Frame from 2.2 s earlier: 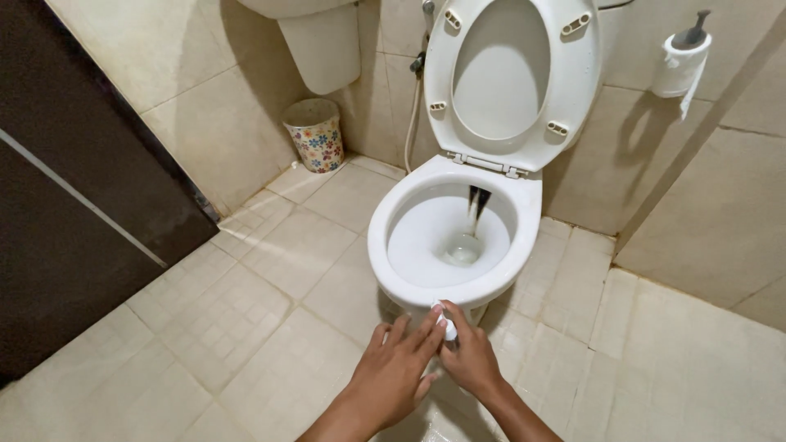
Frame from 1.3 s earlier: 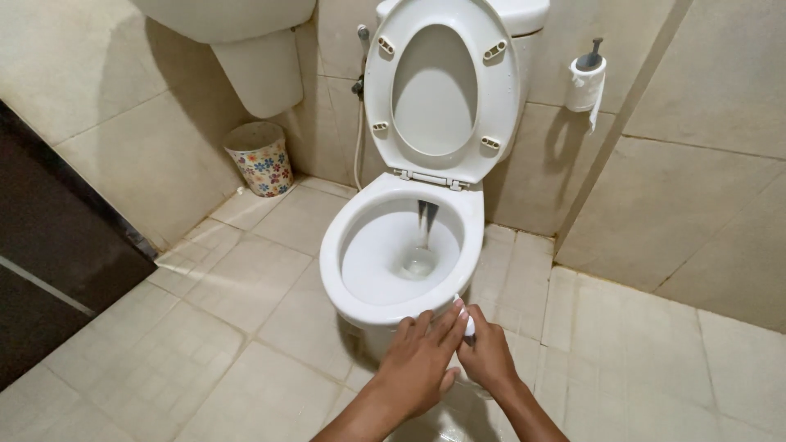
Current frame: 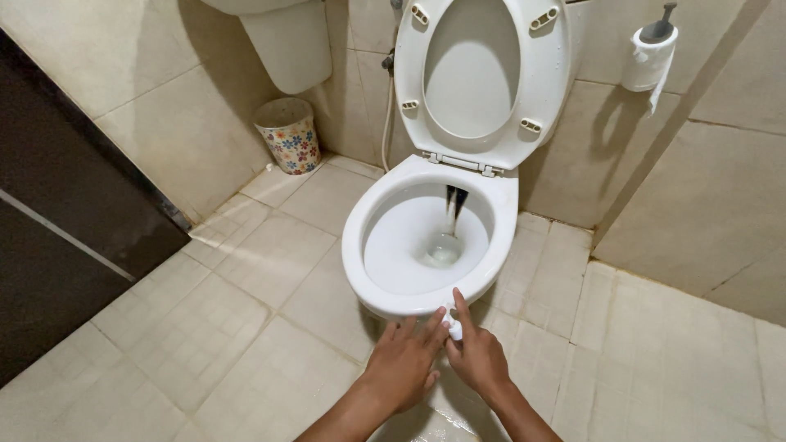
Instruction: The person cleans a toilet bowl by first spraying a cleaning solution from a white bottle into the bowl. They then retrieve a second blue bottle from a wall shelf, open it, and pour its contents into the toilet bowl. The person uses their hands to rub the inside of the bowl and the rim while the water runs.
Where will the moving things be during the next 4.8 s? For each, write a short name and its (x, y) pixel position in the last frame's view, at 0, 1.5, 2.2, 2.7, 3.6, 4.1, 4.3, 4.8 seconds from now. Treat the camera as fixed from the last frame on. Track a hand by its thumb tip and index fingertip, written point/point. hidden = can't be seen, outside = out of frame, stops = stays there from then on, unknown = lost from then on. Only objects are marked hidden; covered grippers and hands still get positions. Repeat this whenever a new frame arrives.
clear spray bottle with white trigger head: (453, 328) (456, 329) (468, 324) (472, 322) (480, 315) (510, 226) (595, 81) hidden
left hand: (432, 378)/(443, 325) (436, 378)/(446, 319) (441, 375)/(458, 318) (446, 371)/(461, 315) (456, 357)/(467, 303) (485, 289)/(485, 204) (601, 135)/(573, 16) unknown
right hand: (447, 339)/(460, 288) (446, 334)/(457, 315) (459, 331)/(468, 298) (462, 326)/(472, 302) (473, 321)/(487, 312) (505, 261)/(517, 211) (590, 165)/(594, 96) unknown

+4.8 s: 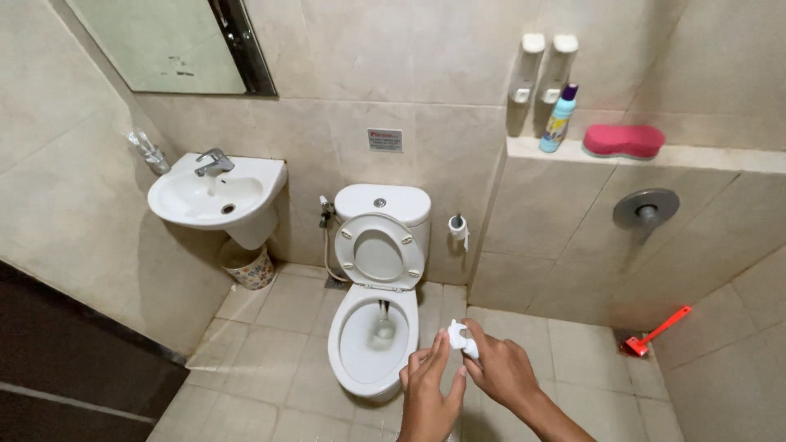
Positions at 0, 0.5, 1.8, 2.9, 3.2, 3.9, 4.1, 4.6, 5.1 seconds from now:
clear spray bottle with white trigger head: (462, 343) (529, 374) (628, 439) (628, 406) (581, 347) (569, 253) (584, 243) (607, 201) (618, 155)
left hand: (463, 374)/(445, 333) (540, 387)/(526, 357) (622, 416)/(624, 389) (631, 411)/(610, 369) (587, 354)/(570, 318) (576, 267)/(563, 238) (588, 260)/(576, 230) (610, 220)/(593, 193) (609, 207)/(603, 171)
right hand: (466, 358)/(466, 322) (527, 384)/(537, 342) (642, 411)/(640, 386) (657, 388)/(660, 362) (607, 333)/(612, 312) (589, 246)/(599, 230) (601, 234)/(612, 219) (618, 193)/(627, 181) (619, 146)/(628, 136)

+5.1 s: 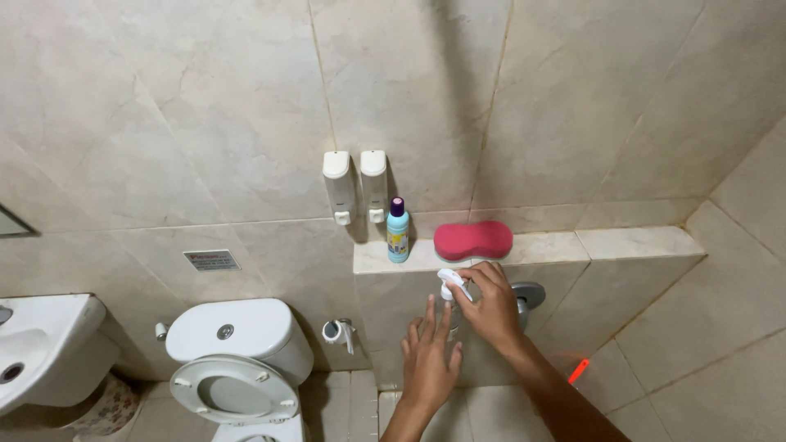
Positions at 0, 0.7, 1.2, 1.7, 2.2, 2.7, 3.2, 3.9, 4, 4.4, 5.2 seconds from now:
clear spray bottle with white trigger head: (451, 298) (423, 231) (426, 231) (429, 218) stops
left hand: (458, 349)/(446, 304) (442, 283)/(423, 245) (447, 280)/(426, 246) (456, 281)/(431, 251) (443, 266)/(425, 244) (460, 285)/(436, 254) (474, 309)/(444, 279) (454, 383)/(412, 352) (449, 396)/(406, 364) outside/(387, 414) (485, 396)/(444, 367)
right hand: (451, 285)/(459, 272) (423, 218)/(432, 212) (425, 220)/(434, 213) (436, 253)/(436, 230) (435, 257)/(433, 228) (463, 265)/(458, 238) (503, 275)/(498, 241) (505, 343)/(499, 299) (504, 352)/(497, 309) (495, 381)/(485, 337) (503, 347)/(493, 306)

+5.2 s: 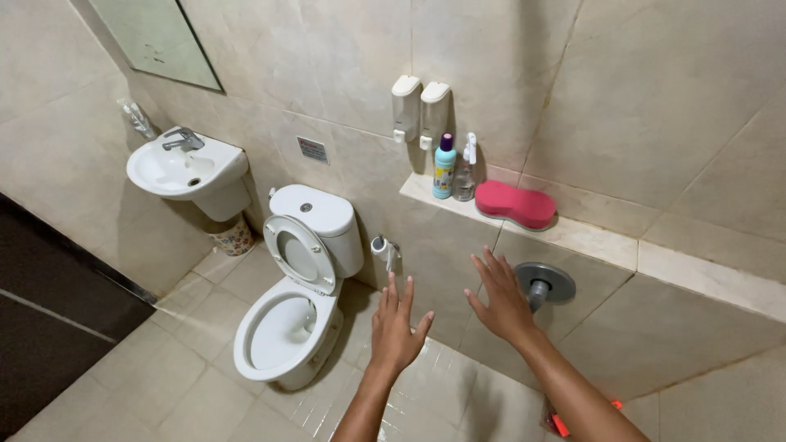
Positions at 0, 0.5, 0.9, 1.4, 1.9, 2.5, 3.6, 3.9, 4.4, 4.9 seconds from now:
light blue cleaner bottle: (443, 171) (443, 171) (443, 171) (443, 171) (444, 177) (442, 186) (446, 267) (468, 294) (468, 300) (424, 294)
purple bottle cap: (446, 141) (446, 141) (446, 141) (446, 141) (447, 162) (444, 170) (447, 250) (470, 279) (467, 286) (420, 280)
left hand: (430, 316)/(408, 278) (455, 293)/(425, 257) (454, 240)/(423, 206) (453, 200)/(431, 167) (448, 190)/(433, 162) (450, 187)/(444, 172) (458, 263)/(445, 248) (480, 291)/(470, 274) (489, 304)/(452, 268) (437, 299)/(414, 272)
right hand: (468, 293)/(475, 256) (491, 254)/(493, 209) (476, 208)/(476, 168) (453, 179)/(450, 144) (453, 183)/(447, 163) (455, 198)/(447, 169) (446, 284)/(442, 251) (468, 311)/(464, 276) (473, 318)/(466, 280) (428, 313)/(424, 278)

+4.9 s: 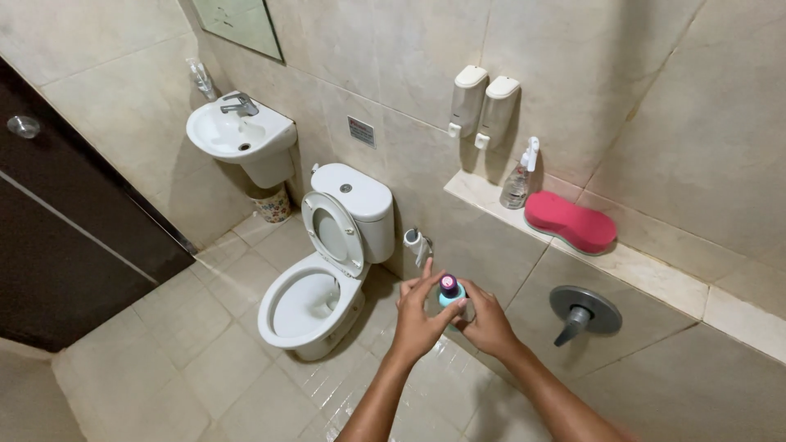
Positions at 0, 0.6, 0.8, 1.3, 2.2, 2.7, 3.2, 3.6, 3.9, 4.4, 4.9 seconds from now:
light blue cleaner bottle: (451, 298) (419, 284) (406, 280) (389, 280) (411, 247) (401, 219) (382, 193) (377, 182) (375, 181) (376, 182) (378, 190)
purple bottle cap: (448, 284) (418, 268) (407, 266) (389, 267) (387, 238) (373, 222) (360, 206) (362, 191) (365, 193) (359, 190) (359, 190)
left hand: (464, 306)/(443, 274) (429, 293)/(413, 267) (420, 290)/(398, 255) (401, 283)/(392, 261) (394, 251)/(387, 236) (380, 233)/(370, 221) (366, 216)/(358, 207) (366, 199)/(361, 189) (369, 201)/(364, 189) (369, 186)/(355, 179) (392, 206)/(378, 186)
right hand: (451, 317)/(453, 281) (424, 300)/(427, 269) (414, 298)/(419, 265) (396, 296)/(402, 266) (405, 262)/(418, 240) (397, 235)/(406, 213) (379, 209)/(387, 194) (374, 199)/(385, 189) (372, 198)/(382, 188) (374, 200)/(383, 189) (387, 216)/(386, 197)

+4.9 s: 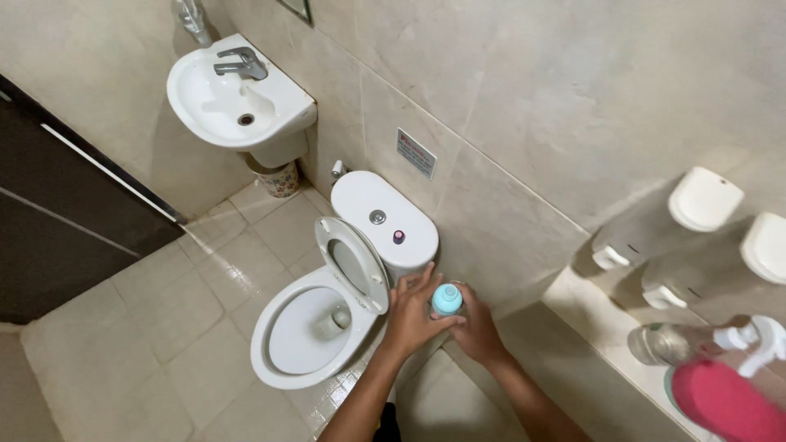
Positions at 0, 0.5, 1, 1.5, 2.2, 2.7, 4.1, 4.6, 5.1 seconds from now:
light blue cleaner bottle: (446, 302) (493, 383) (473, 389) (367, 405) (283, 430) (260, 435) (284, 303) (281, 277) (264, 282)
left hand: (462, 323)/(441, 276) (513, 410)/(497, 370) outside/(469, 401) (384, 423)/(386, 380) outside/(293, 415) outside/(275, 426) (281, 310)/(288, 290) (286, 285)/(286, 265) (270, 297)/(273, 265)
right hand: (445, 317)/(447, 287) (476, 406)/(491, 358) (467, 420)/(478, 383) (397, 430)/(395, 398) outside/(311, 428) outside (298, 324)/(298, 295) (297, 291)/(288, 264) (278, 302)/(276, 270)

